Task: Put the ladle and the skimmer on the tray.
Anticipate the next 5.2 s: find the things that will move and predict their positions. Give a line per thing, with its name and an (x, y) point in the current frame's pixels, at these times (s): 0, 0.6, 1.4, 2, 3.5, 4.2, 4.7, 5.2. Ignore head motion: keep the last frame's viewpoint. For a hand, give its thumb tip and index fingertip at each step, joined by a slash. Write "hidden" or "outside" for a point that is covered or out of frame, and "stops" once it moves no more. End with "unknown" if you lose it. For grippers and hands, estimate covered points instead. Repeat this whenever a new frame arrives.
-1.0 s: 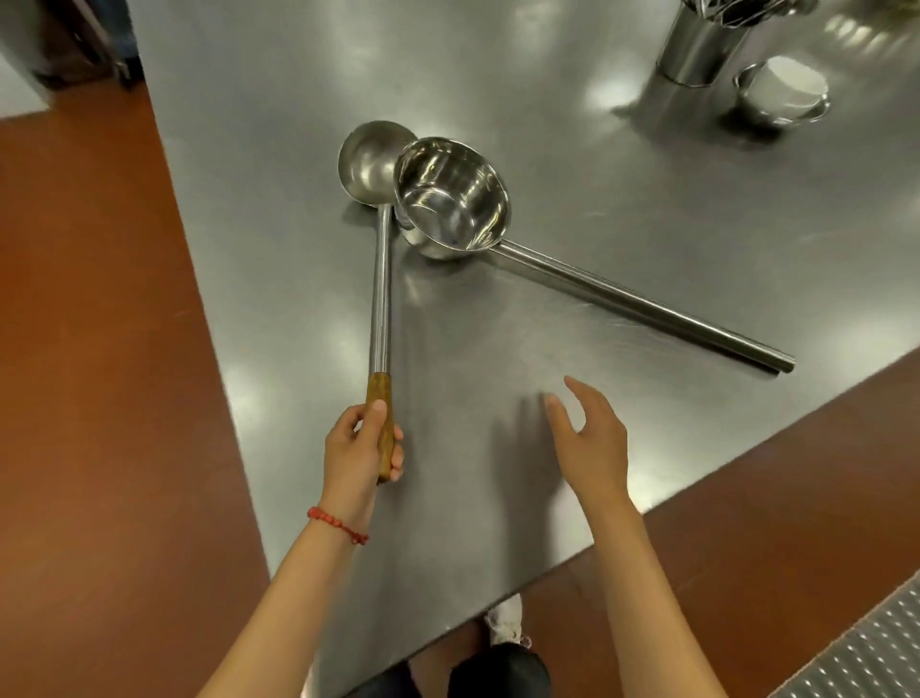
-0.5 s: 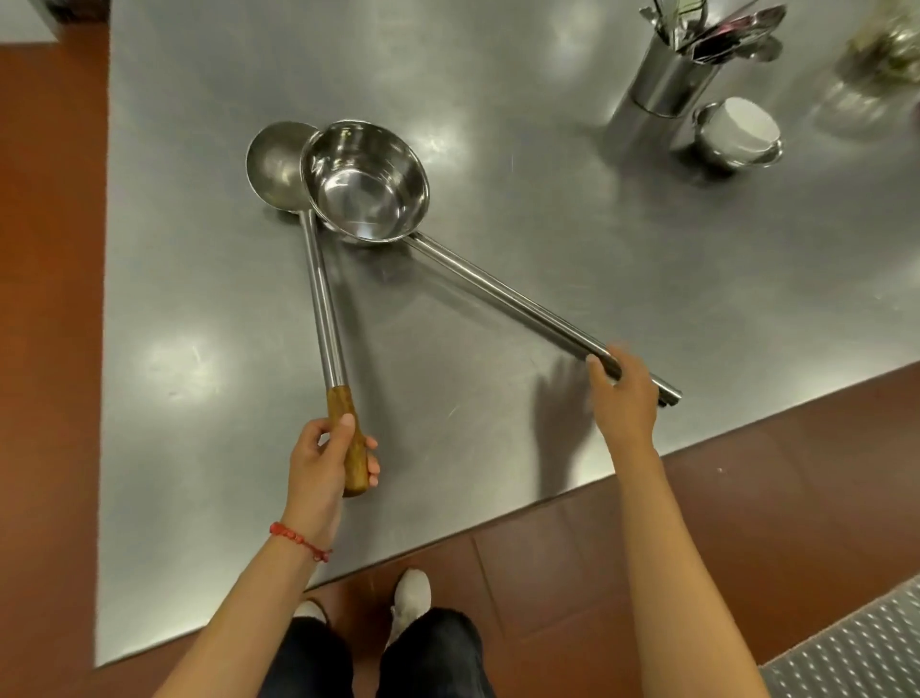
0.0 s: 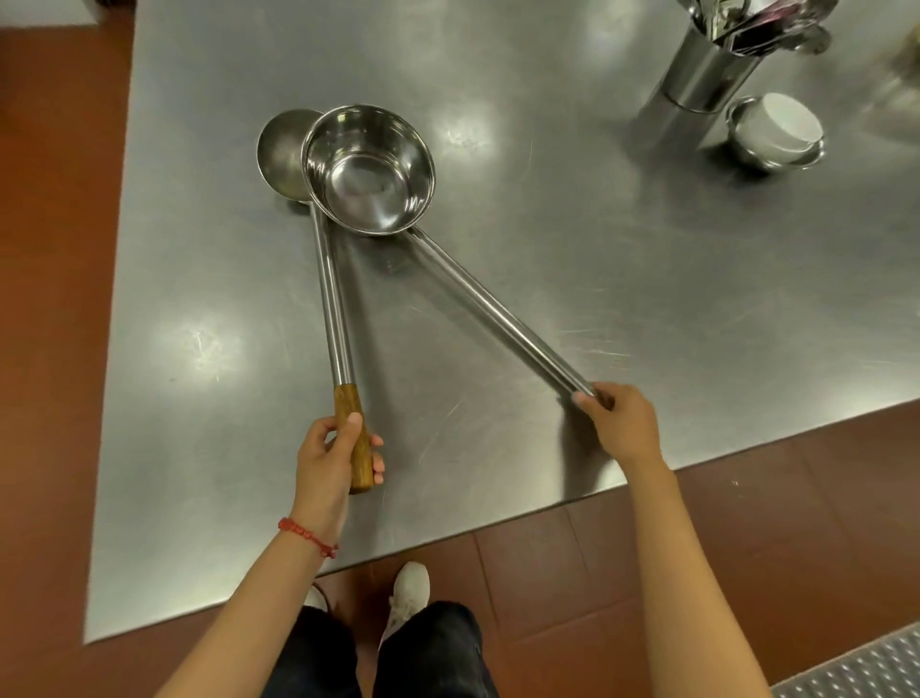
steel ladle with wooden handle: (331, 294) (293, 301) outside outside hidden hidden hidden hidden
deep all-steel long-handled scoop (skimmer): (460, 276) (401, 318) (86, 355) outside hidden hidden hidden hidden
left hand: (355, 410)/(359, 419) (310, 405)/(315, 420) outside outside unknown
right hand: (574, 391)/(584, 410) (435, 451)/(424, 478) (90, 518)/(101, 553) outside unknown

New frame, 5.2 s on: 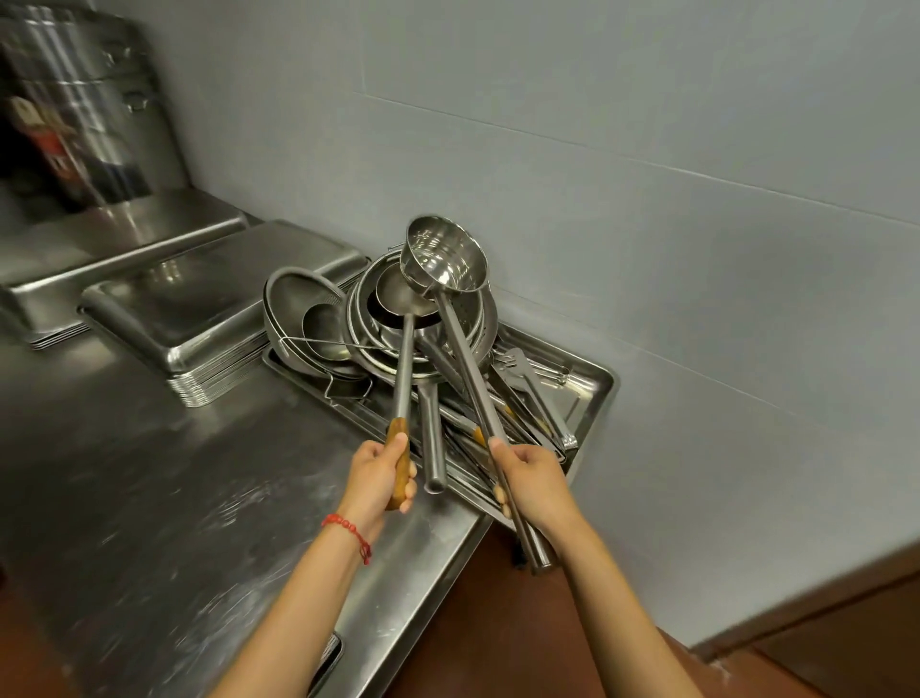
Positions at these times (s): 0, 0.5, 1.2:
steel ladle with wooden handle: (404, 371) (408, 374) (419, 405)
deep all-steel long-handled scoop (skimmer): (467, 363) (440, 374) (437, 403)
left hand: (406, 432)/(397, 449) (422, 436)/(413, 453) (423, 477)/(438, 491)
right hand: (489, 436)/(495, 472) (454, 441)/(457, 465) (467, 506)/(456, 516)

